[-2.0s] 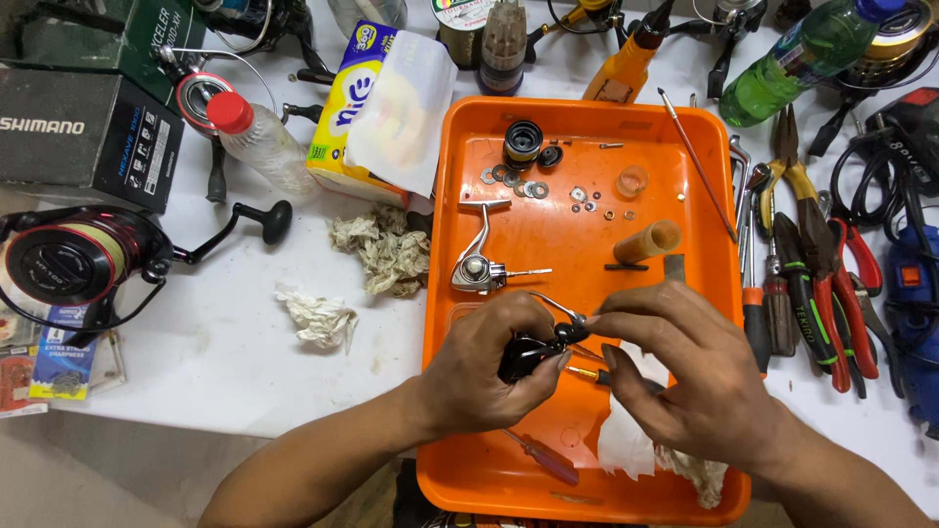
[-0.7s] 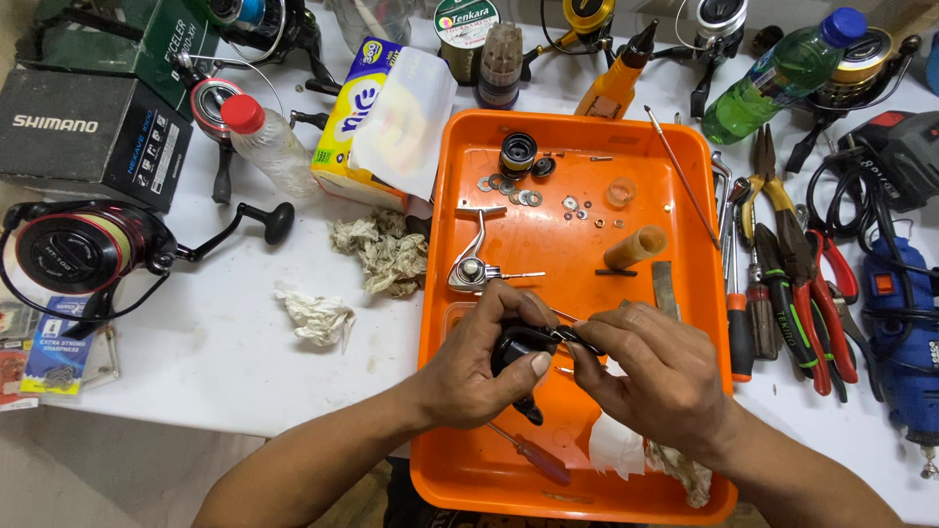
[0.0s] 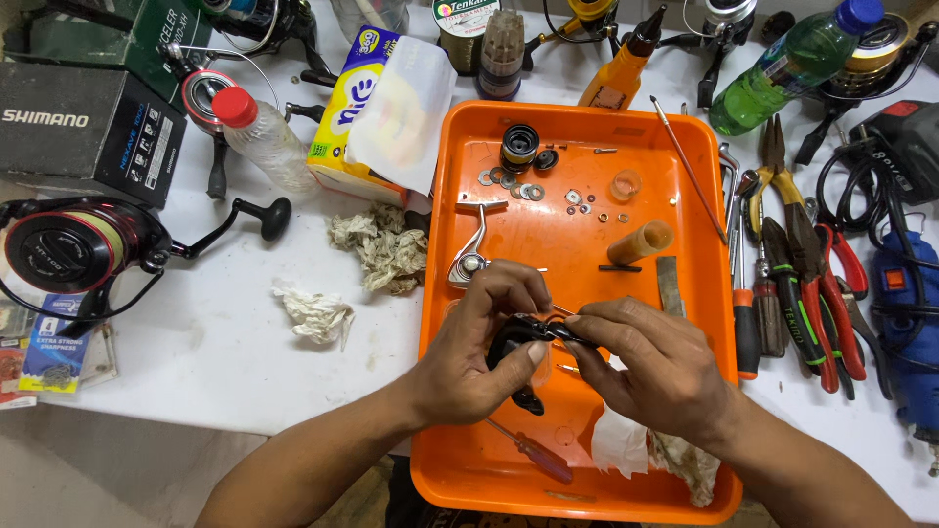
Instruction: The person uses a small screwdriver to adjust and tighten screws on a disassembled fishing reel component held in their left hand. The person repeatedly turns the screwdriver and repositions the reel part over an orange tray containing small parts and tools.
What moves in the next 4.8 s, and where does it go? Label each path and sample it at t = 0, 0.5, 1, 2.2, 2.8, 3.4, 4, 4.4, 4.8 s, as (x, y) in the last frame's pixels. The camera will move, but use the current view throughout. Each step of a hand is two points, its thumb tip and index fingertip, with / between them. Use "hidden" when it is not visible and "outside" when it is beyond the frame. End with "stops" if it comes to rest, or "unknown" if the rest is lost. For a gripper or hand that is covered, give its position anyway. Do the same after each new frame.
black fishing reel rotor with wire bail arm: (524, 342) (530, 343) (536, 349) (531, 330) (514, 297) (507, 299) (508, 319) (527, 345) (524, 349)
left hand: (538, 343)/(530, 312) (549, 345)/(541, 299) (566, 380)/(545, 319) (529, 314)/(541, 289) (508, 282)/(527, 256) (501, 279)/(521, 259) (506, 316)/(519, 284) (532, 345)/(546, 305) (542, 354)/(525, 316)
right hand: (566, 346)/(577, 320) (576, 342)/(586, 321) (590, 358)/(602, 328) (580, 327)/(584, 315) (543, 363)/(548, 345) (544, 362)/(536, 346) (542, 400)/(576, 357) (583, 351)/(581, 316) (578, 352)/(589, 321)

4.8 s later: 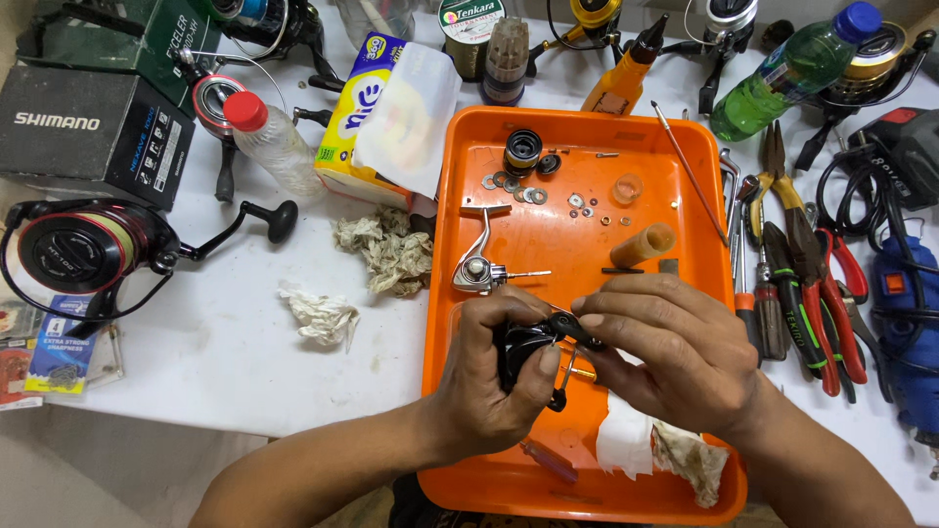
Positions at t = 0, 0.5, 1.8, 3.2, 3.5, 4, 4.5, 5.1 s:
black fishing reel rotor with wire bail arm: (528, 349) (526, 352) (526, 373) stops
left hand: (546, 354)/(530, 317) (550, 365)/(523, 322) (551, 385)/(522, 345) (550, 385)/(540, 351) (551, 387)/(540, 357) (551, 384)/(542, 359) stops
right hand: (581, 352)/(593, 322) (580, 367)/(600, 338) (578, 366)/(593, 337) (588, 388)/(595, 359) (589, 388)/(596, 363) (592, 396)/(595, 365) (586, 382)/(593, 360) (584, 374)/(592, 351)

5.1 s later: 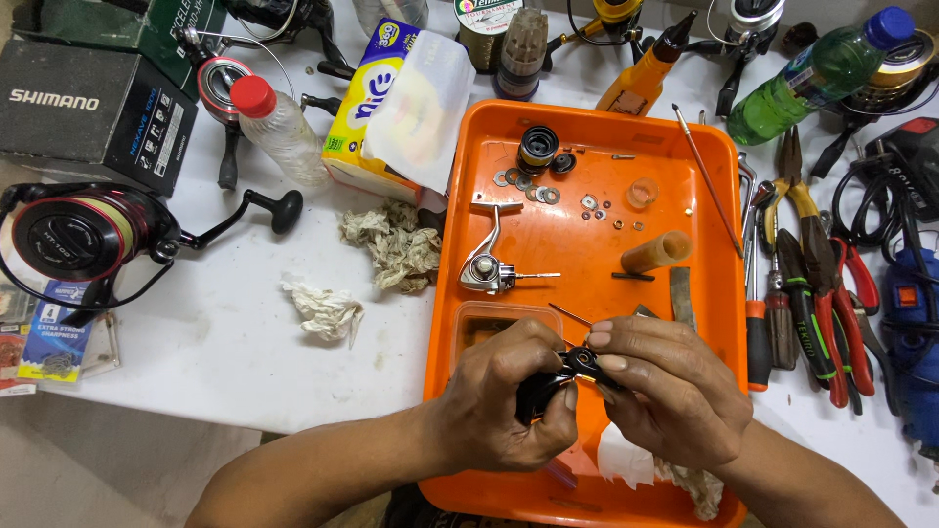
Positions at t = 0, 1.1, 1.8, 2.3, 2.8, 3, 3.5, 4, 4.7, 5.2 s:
black fishing reel rotor with wire bail arm: (544, 387) (539, 380) (533, 372) (533, 376) (538, 369) (545, 374) (551, 383) (561, 361) (566, 368) (571, 353)
left hand: (566, 387)/(553, 363) (561, 380)/(551, 353) (562, 377)/(541, 342) (560, 377)/(548, 349) (566, 375)/(552, 338) (549, 369)/(558, 354) (551, 366)/(564, 365) (562, 358)/(557, 369) (560, 362)/(555, 371) (584, 359)/(562, 374)
right hand: (601, 382)/(610, 360) (594, 361)/(585, 342) (588, 349)/(597, 335) (591, 353)/(595, 340) (583, 371)/(587, 339) (585, 373)/(590, 351) (610, 382)/(587, 365) (599, 362)/(587, 355) (592, 364)/(591, 361) (601, 377)/(602, 361)

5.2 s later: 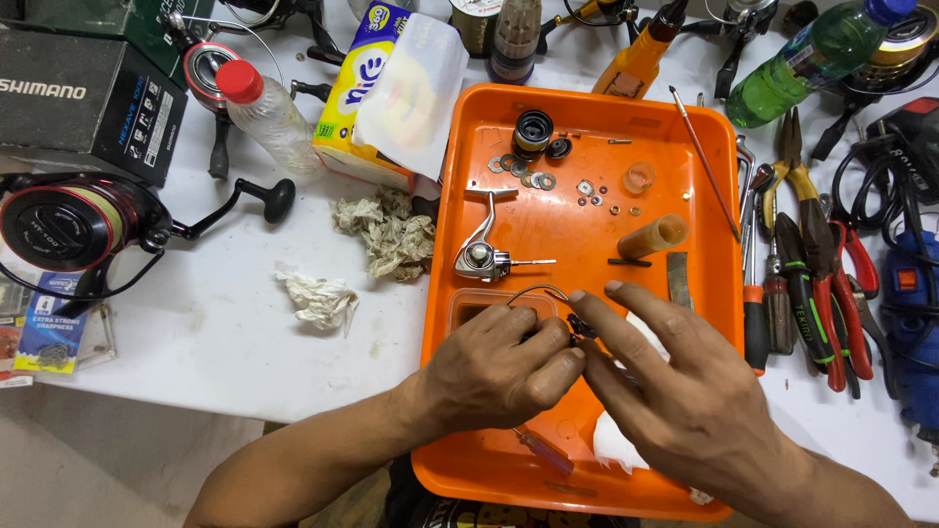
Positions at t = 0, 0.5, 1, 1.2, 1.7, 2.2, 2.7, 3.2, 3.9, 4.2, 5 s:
black fishing reel rotor with wire bail arm: (563, 337) (561, 370) (545, 357) (533, 346) (522, 330) (529, 343) (530, 359) (528, 369) (527, 374) (526, 375) (530, 364)
left hand: (576, 343)/(555, 359) (560, 365)/(567, 366) (555, 363)/(551, 312) (550, 363)/(540, 306) (537, 344)/(521, 295) (553, 352)/(531, 319) (553, 372)/(545, 335) (551, 378)/(542, 339) (547, 381)/(539, 343) (549, 380)/(545, 344) (550, 367)/(549, 337)
right hand: (593, 361)/(595, 345) (592, 363)/(604, 356) (583, 360)/(593, 345) (597, 368)/(585, 327) (575, 330)/(587, 315) (585, 343)/(603, 329) (581, 355)/(599, 334) (581, 358)/(592, 341) (593, 370)/(569, 354) (594, 370)/(572, 356) (595, 354)/(571, 336)

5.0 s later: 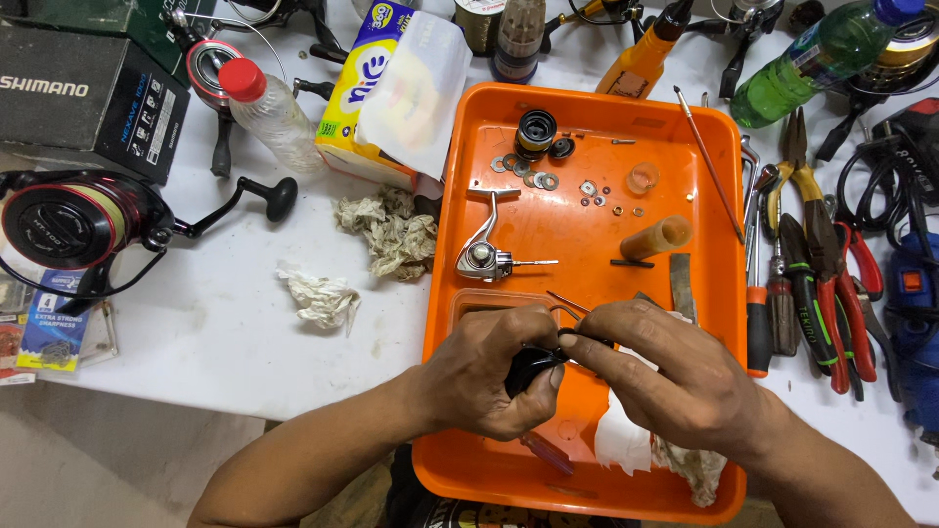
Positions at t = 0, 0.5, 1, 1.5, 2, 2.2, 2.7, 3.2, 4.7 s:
black fishing reel rotor with wire bail arm: (533, 365) (536, 364) (539, 351) (539, 346) (537, 345) (533, 348) (526, 343) (526, 346) (526, 360)
left hand: (553, 368)/(552, 338) (559, 362)/(554, 345) (557, 350)/(550, 329) (553, 340)/(554, 323) (558, 342)/(550, 329) (554, 344)/(546, 330) (550, 339)/(536, 323) (551, 342)/(531, 317) (551, 356)/(534, 343)
right hand: (598, 356)/(575, 337) (605, 360)/(571, 341) (599, 348)/(568, 325) (588, 347)/(570, 323) (591, 362)/(579, 330) (594, 372)/(585, 337) (578, 362)/(567, 317) (578, 357)/(563, 318) (579, 364)/(563, 327)

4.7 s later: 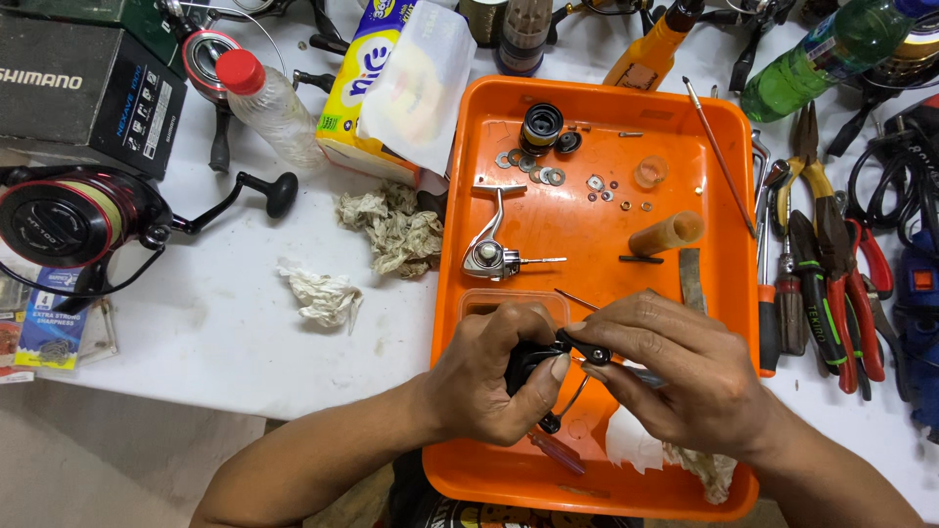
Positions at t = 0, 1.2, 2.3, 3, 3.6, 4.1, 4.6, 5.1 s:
black fishing reel rotor with wire bail arm: (534, 364) (531, 374) (530, 373) (545, 364) (557, 308) (566, 324) (558, 323) (561, 329)
metal tweezers: hidden hidden hidden hidden (603, 345) (618, 349) (630, 348) (620, 346)
left hand: (560, 359)/(542, 346) (556, 372)/(547, 344) (554, 367)/(548, 348) (575, 386)/(550, 342) (568, 339)/(555, 258) (589, 361)/(570, 286) (585, 353)/(554, 303) (586, 366)/(556, 302)
right hand: (589, 368)/(572, 330) (593, 385)/(582, 346) (598, 369)/(588, 334) (603, 343)/(591, 313) (620, 330)/(635, 313) (612, 339)/(626, 326) (646, 365)/(663, 348) (662, 377)/(648, 350)

